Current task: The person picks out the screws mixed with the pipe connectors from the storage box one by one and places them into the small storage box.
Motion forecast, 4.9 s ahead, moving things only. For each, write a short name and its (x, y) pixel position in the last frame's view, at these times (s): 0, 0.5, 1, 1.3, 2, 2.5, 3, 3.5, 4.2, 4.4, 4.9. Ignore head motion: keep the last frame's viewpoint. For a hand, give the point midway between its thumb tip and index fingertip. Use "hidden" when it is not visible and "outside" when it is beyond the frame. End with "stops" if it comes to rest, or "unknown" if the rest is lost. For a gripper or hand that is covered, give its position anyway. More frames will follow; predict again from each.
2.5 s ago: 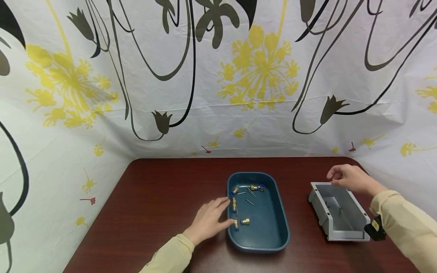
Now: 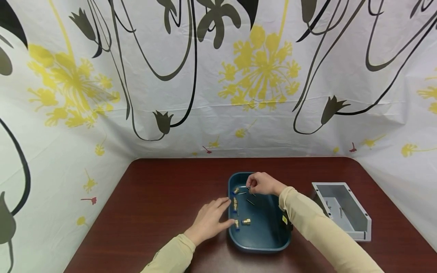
thin metal screw: (251, 202) (251, 202) (251, 202) (248, 200) (247, 201) (246, 200) (246, 197) (246, 191) (255, 187) (260, 185) (275, 179)
right hand: (253, 190) (252, 196) (253, 200) (252, 200) (249, 202) (249, 201) (250, 198) (250, 192) (259, 187) (264, 186) (280, 180)

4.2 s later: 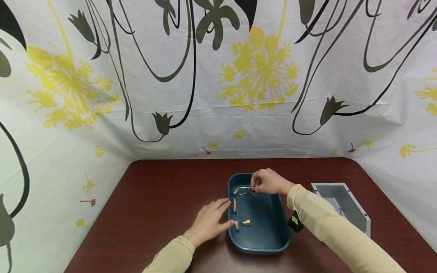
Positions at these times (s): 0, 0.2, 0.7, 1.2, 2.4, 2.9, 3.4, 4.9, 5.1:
thin metal screw: (254, 187) (259, 186) (275, 180) (293, 177) (326, 186) (334, 213) stops
right hand: (258, 188) (264, 187) (279, 181) (298, 178) (330, 188) (330, 191) (315, 182) (245, 191) (244, 192)

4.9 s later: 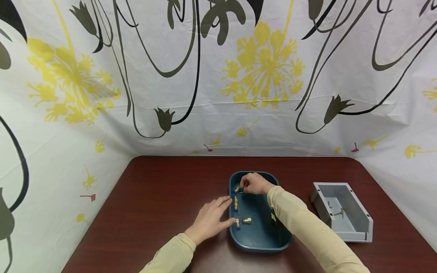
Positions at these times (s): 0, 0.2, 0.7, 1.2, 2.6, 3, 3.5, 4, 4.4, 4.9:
thin metal screw: (242, 193) (242, 193) (241, 192) (242, 192) (243, 189) (243, 186) (248, 182) (259, 179) (270, 176) (289, 172)
right hand: (247, 189) (246, 190) (246, 192) (245, 194) (246, 191) (247, 187) (252, 182) (262, 180) (274, 177) (292, 173)

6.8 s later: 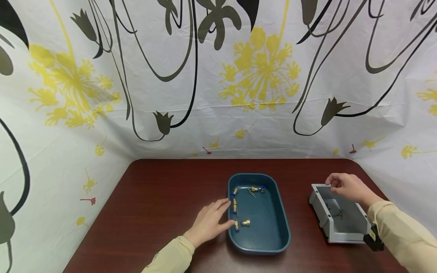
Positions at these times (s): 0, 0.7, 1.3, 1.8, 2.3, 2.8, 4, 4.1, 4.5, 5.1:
thin metal screw: (253, 195) (253, 195) (253, 195) (253, 195) (253, 195) (253, 195) (247, 202) stops
right hand: (333, 187) (306, 174) (265, 177) (252, 183) (250, 188) (252, 191) (247, 200) (247, 201) (248, 201) (252, 194)

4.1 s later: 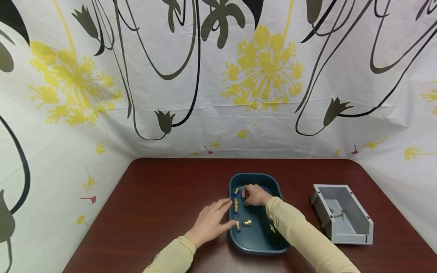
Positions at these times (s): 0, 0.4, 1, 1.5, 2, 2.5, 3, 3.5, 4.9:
thin metal screw: (247, 197) (247, 198) (250, 192) (249, 187) (256, 180) (269, 177) (288, 173) (306, 176) (331, 200)
right hand: (249, 201) (249, 201) (253, 194) (253, 188) (261, 182) (274, 178) (292, 175) (310, 176) (336, 196)

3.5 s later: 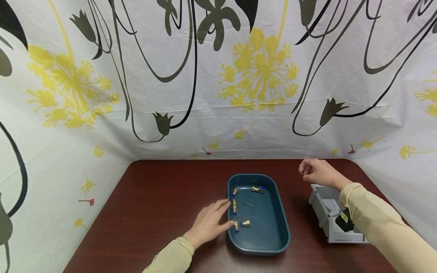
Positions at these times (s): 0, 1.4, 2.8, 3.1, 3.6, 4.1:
thin metal screw: (302, 175) (328, 200) stops
right hand: (307, 175) (333, 195) (246, 187) (247, 193) (250, 200) (248, 202)

